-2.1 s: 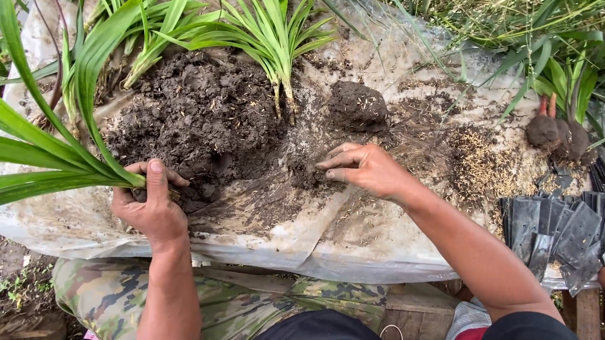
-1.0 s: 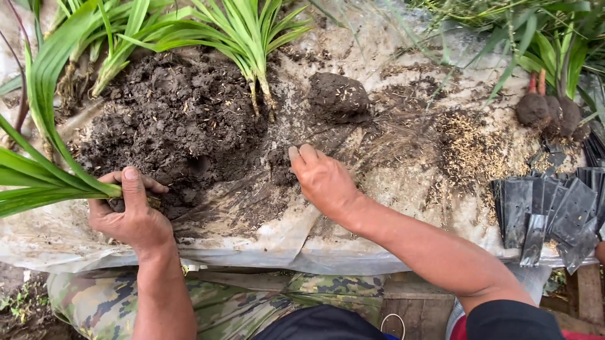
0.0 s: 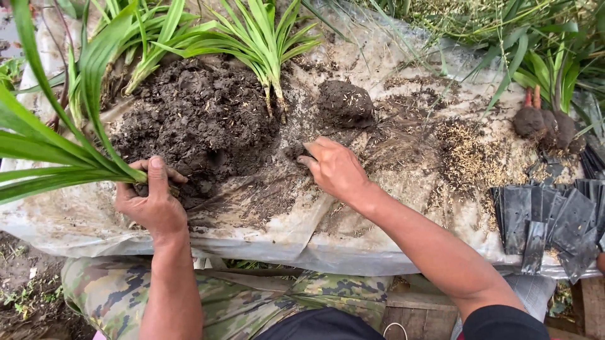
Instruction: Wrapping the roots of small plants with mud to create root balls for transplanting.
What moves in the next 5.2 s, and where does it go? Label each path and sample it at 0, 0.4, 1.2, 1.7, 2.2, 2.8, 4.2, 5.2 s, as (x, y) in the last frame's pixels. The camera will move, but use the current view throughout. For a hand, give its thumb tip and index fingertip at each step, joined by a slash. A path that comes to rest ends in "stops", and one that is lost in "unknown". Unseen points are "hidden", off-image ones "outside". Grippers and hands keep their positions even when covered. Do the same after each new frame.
small lump of mud: (299, 156) (301, 164) (295, 154) (335, 128) (323, 146) (319, 146) (311, 137) (304, 138)
right hand: (302, 155)/(301, 146) (316, 175)/(293, 141) (298, 156)/(287, 147) (329, 136)/(330, 110) (338, 150)/(333, 129) (327, 152)/(320, 137) (326, 138)/(320, 128) (302, 145)/(305, 123)

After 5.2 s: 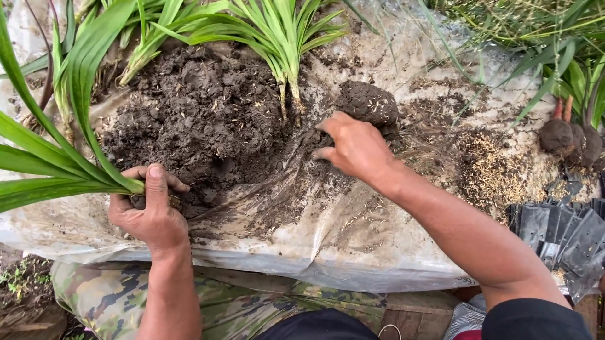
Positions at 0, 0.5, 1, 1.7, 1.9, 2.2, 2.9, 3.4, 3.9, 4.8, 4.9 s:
long-leaved green plant: (78, 170) (68, 169) (65, 166) (65, 165) (68, 165) (67, 168) (73, 170) (83, 170) (65, 172) (72, 165) (70, 164)
small lump of mud: (320, 145) (318, 150) (323, 148) (348, 138) (364, 115) (322, 153) (320, 163) (315, 162) (315, 159) (310, 163) (308, 162)
right hand: (317, 153)/(321, 129) (312, 155)/(304, 129) (314, 158)/(308, 131) (336, 151)/(335, 122) (352, 132)/(367, 101) (328, 162)/(324, 136) (330, 171)/(328, 148) (319, 167)/(328, 154) (316, 164)/(322, 147) (329, 178)/(306, 142) (324, 175)/(303, 146)

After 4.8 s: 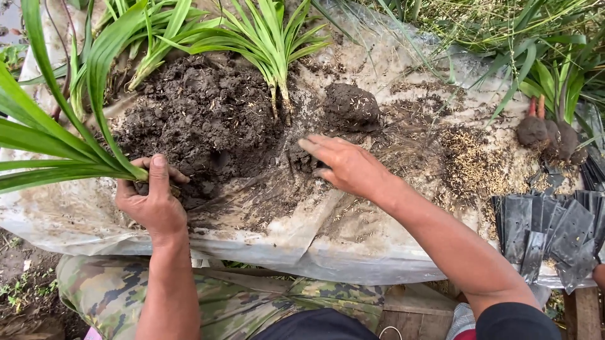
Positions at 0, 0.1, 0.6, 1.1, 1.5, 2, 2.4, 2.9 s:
long-leaved green plant: (86, 156) (84, 155) (81, 155) (73, 151) (56, 143) (64, 147) (68, 150) (70, 153)
small lump of mud: (302, 157) (300, 157) (302, 152) (347, 136) (319, 144) (335, 143) (332, 152) (339, 148)
left hand: (154, 155)/(153, 164) (154, 155)/(153, 164) (153, 155)/(153, 164) (152, 156)/(152, 164) (147, 158)/(149, 166) (146, 157)/(142, 161) stops
right hand: (320, 171)/(298, 137) (316, 169)/(296, 142) (309, 157)/(301, 138) (362, 113)/(334, 105) (307, 132)/(302, 127) (322, 140)/(325, 127) (323, 131)/(325, 154) (343, 120)/(324, 130)

